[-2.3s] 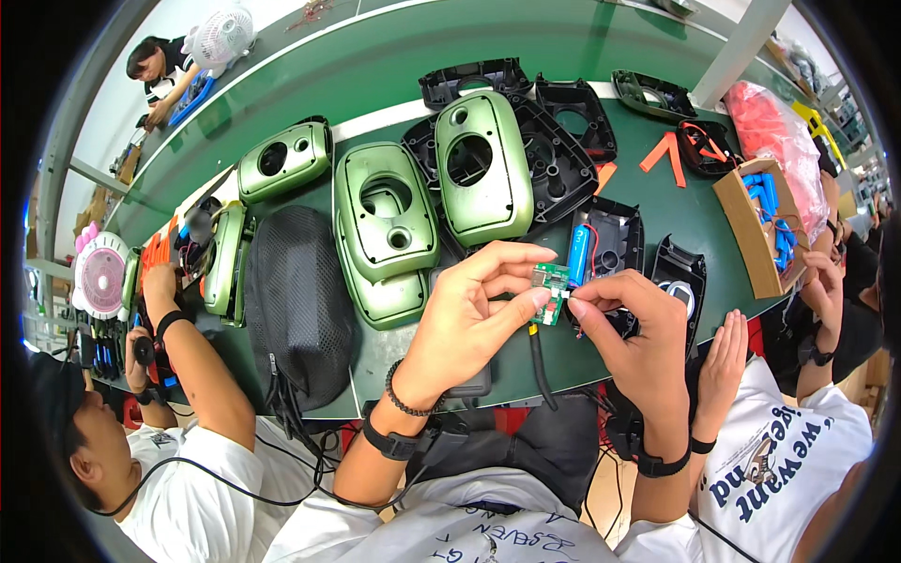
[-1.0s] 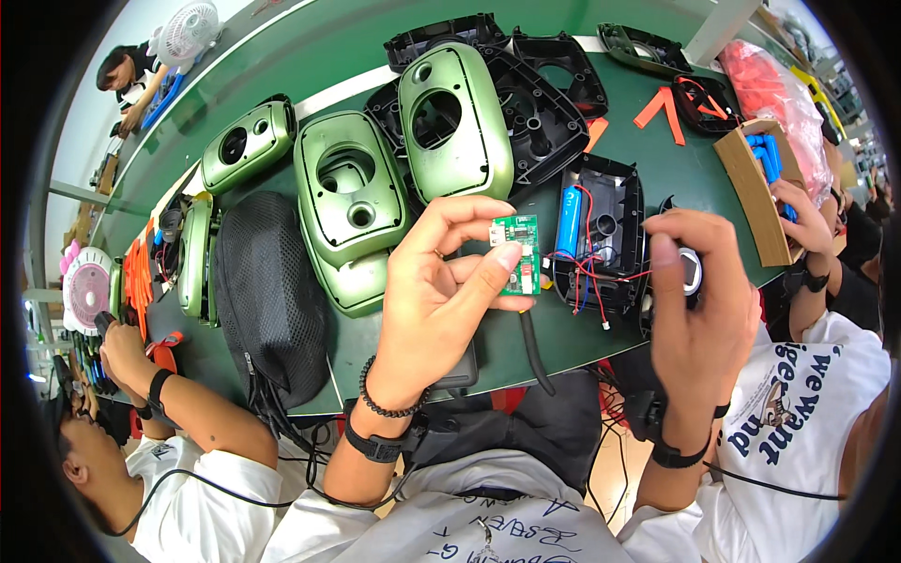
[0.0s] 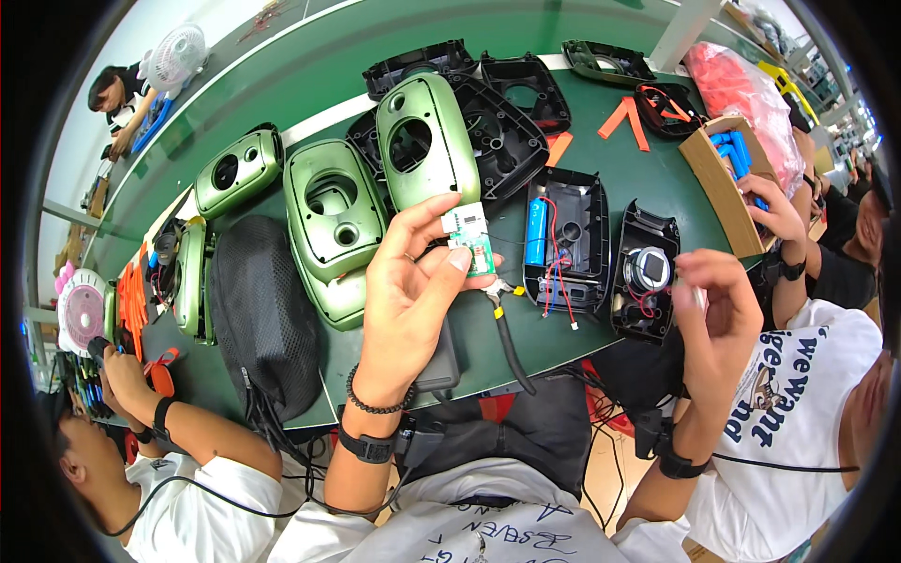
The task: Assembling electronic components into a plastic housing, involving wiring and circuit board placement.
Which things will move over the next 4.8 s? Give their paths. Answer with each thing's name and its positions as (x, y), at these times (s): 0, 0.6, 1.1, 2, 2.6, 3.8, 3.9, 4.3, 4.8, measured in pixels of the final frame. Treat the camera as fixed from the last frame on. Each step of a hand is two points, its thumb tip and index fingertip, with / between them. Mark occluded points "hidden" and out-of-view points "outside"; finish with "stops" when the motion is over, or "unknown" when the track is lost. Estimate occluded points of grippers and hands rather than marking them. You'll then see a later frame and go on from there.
small green circuit board: (469, 239) (469, 246) (482, 246) (478, 251) (478, 244) (481, 249) (485, 252) (487, 244) (489, 242)
blue battery with red lead: (536, 231) (536, 231) (541, 230) (555, 218) (562, 225) (537, 229) stops
left hand: (465, 253)/(453, 197) (463, 252)/(453, 200) (485, 277)/(472, 200) (486, 276)/(470, 200) (481, 271)/(465, 197) (486, 277)/(471, 201) (489, 278)/(476, 201) (493, 272)/(473, 198) (496, 273)/(476, 199)
right hand: (675, 288)/(688, 270) (588, 241)/(561, 217) (571, 182)/(573, 179) (573, 172)/(581, 176) (563, 190)/(597, 184) (573, 224)/(578, 207) (588, 226)/(583, 205) (561, 212)/(558, 195) (536, 261)/(534, 246)

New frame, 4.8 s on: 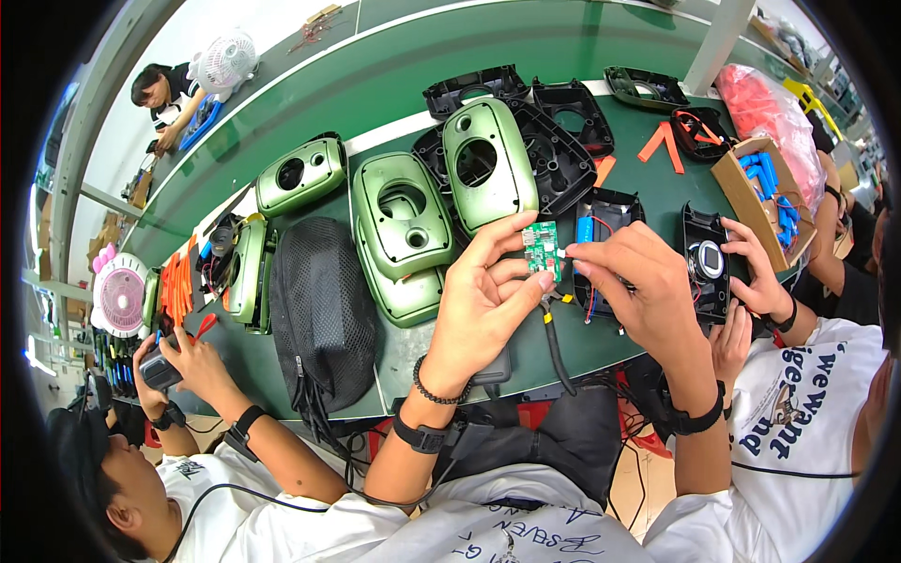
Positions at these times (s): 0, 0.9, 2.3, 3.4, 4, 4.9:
small green circuit board: (542, 252) (550, 263) (562, 265) (551, 257) (567, 275) (568, 275)
left hand: (548, 280)/(531, 214) (555, 293)/(540, 224) (558, 296)/(545, 227) (553, 285)/(537, 221) (560, 303)/(556, 237) (565, 309)/(561, 243)
right hand: (583, 270)/(582, 257) (574, 281)/(581, 274) (584, 285)/(594, 274) (593, 329)/(597, 319) (594, 309)/(601, 299) (587, 304)/(592, 295)

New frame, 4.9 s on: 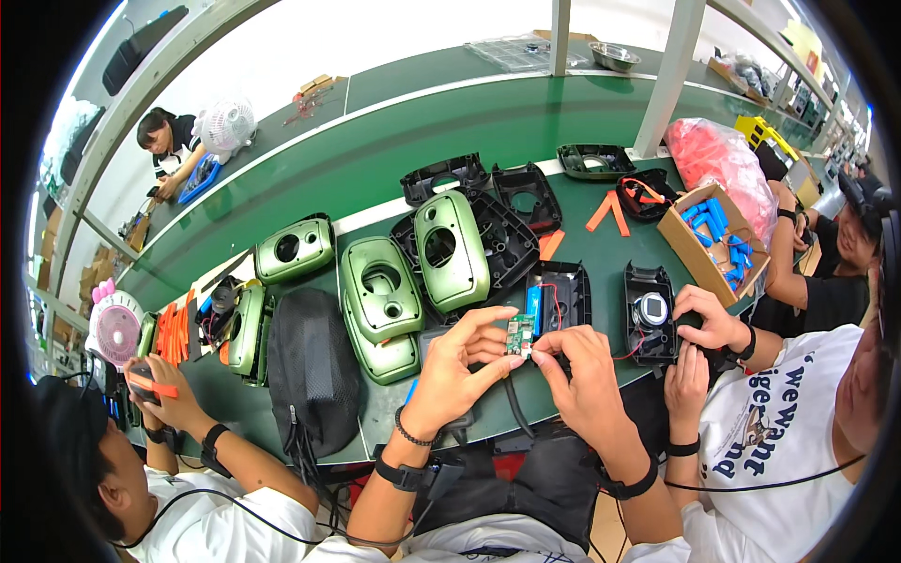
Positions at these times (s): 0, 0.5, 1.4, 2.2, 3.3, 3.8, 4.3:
small green circuit board: (520, 336) (515, 337) (502, 323) (507, 322) (569, 323) stops
left hand: (518, 365)/(512, 310) (516, 365)/(505, 314) (507, 351)/(489, 299) (509, 350)/(493, 297) (568, 350)/(558, 296) stops
right hand: (537, 359)/(541, 351) (537, 357)/(543, 348) (573, 344)/(570, 332) (579, 381)/(574, 370) (587, 350)/(594, 343) stops

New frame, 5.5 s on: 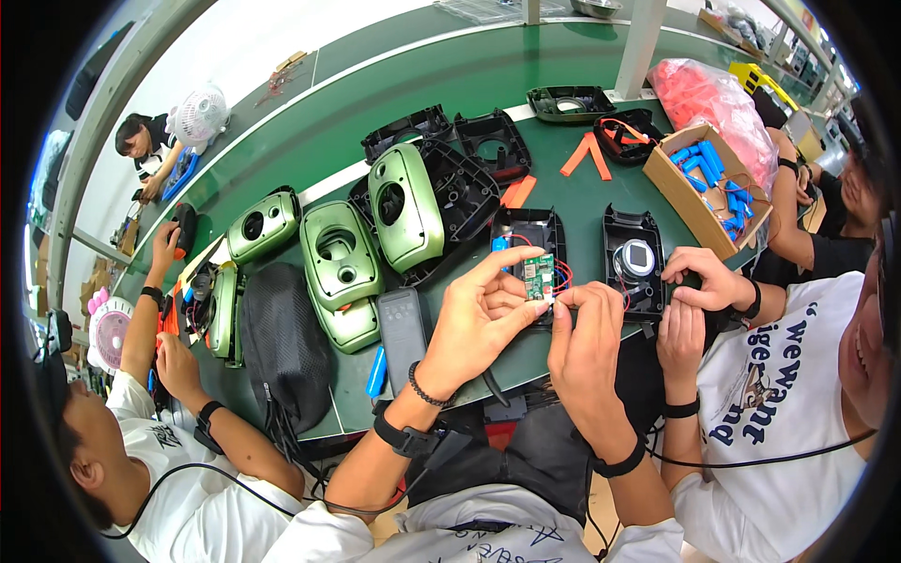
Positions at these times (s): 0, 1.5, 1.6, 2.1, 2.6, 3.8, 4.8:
small green circuit board: (539, 279) (525, 275) (525, 276) (520, 276) (485, 254) (486, 278) (494, 283)
black and yellow wire cutters: (490, 380) (490, 380) (490, 380) (490, 380) (482, 360) (552, 364) (517, 320)
left hand: (543, 311)/(536, 252) (527, 299)/(523, 234) (526, 300)/(522, 235) (515, 298)/(510, 234) (478, 277)/(482, 228) (483, 306)/(491, 258) (474, 288)/(490, 267)
right hand: (557, 307)/(566, 299) (581, 311)/(586, 305) (577, 312)/(582, 305) (578, 352)/(579, 320) (496, 405)/(498, 375) (582, 400)/(561, 360) (496, 337)/(503, 335)

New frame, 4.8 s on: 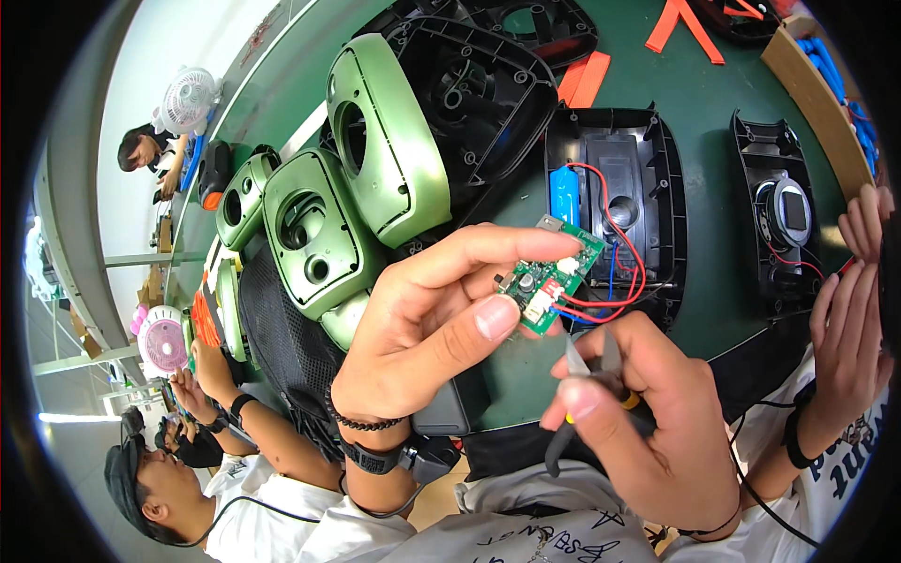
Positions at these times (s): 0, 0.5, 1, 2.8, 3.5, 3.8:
small green circuit board: (550, 274) (542, 261) (548, 248) (570, 305) (559, 305) (721, 296)
black and yellow wire cutters: (591, 394) (628, 512) (573, 496) hidden hidden hidden
left hand: (503, 311)/(543, 229) (519, 294)/(544, 217) (525, 294)/(549, 214) (533, 290)/(561, 268) (531, 294)/(566, 275) (722, 292)/(717, 275)
right hand: (553, 381)/(570, 359) (596, 545)/(602, 474) (561, 497)/(533, 443) unknown

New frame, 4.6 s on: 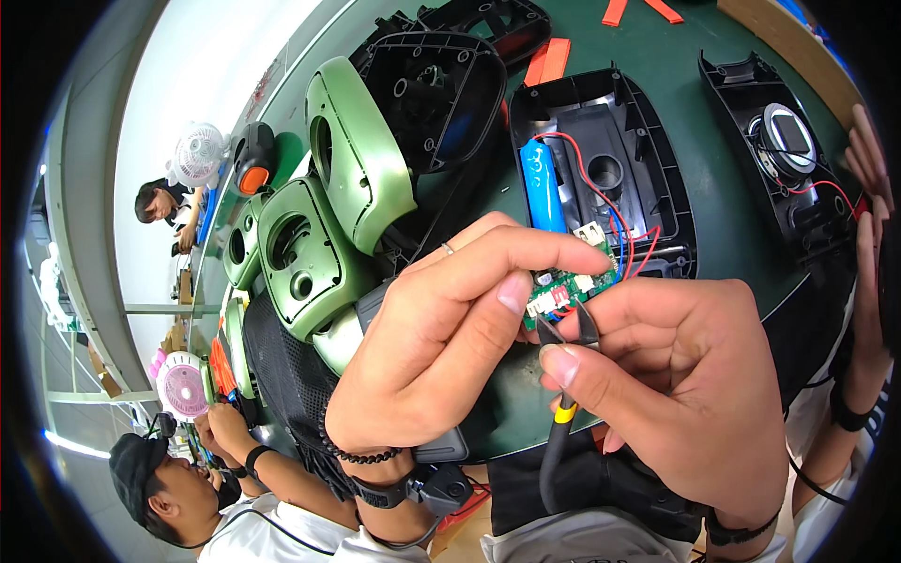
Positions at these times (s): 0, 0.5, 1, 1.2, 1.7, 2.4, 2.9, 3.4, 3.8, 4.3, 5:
small green circuit board: (570, 281) (579, 279) (582, 275) (580, 274) (575, 270) (559, 262) (531, 232) (516, 213) (520, 213) (550, 234) (589, 250)
black and yellow wire cutters: (569, 394) (575, 393) (569, 393) (572, 393) (572, 389) (558, 392) (633, 419) (697, 183) (660, 96) stops
left hand: (522, 284)/(576, 263) (531, 275)/(586, 259) (537, 274)/(591, 253) (528, 275)/(583, 255) (531, 269)/(575, 247) (505, 246)/(550, 227) (477, 223)/(526, 194) (472, 225)/(508, 161) (480, 233)/(509, 160) (519, 268)/(537, 167) (568, 320)/(565, 178)
right hand: (364, 85)/(413, 69) (543, 245)/(560, 238) (564, 340)/(568, 336) (566, 342)/(570, 337) (566, 336)/(567, 331) (546, 337)/(545, 332) (637, 377)/(638, 353) (686, 108)/(696, 98) (704, 34)/(693, 10) (857, 229)/(858, 212) (674, 283)/(674, 252)

